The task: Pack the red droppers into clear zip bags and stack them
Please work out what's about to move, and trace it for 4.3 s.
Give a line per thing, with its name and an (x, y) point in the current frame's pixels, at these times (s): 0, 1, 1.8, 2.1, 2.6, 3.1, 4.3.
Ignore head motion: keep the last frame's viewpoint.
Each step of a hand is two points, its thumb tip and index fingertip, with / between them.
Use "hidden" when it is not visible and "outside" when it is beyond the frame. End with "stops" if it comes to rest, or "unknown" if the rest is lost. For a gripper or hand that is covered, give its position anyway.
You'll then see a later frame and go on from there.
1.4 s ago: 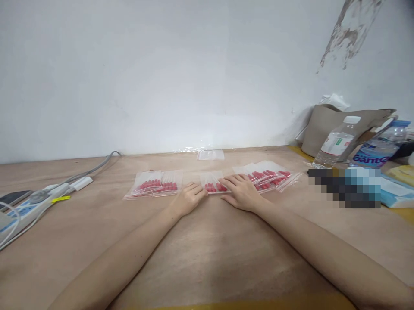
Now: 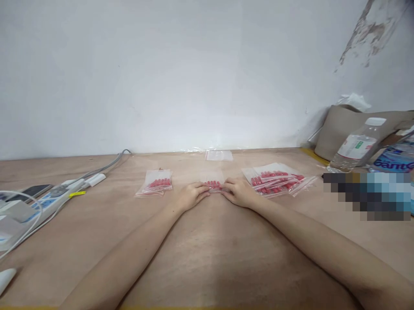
left hand: (209, 193)/(211, 189) (218, 190)/(220, 190) stops

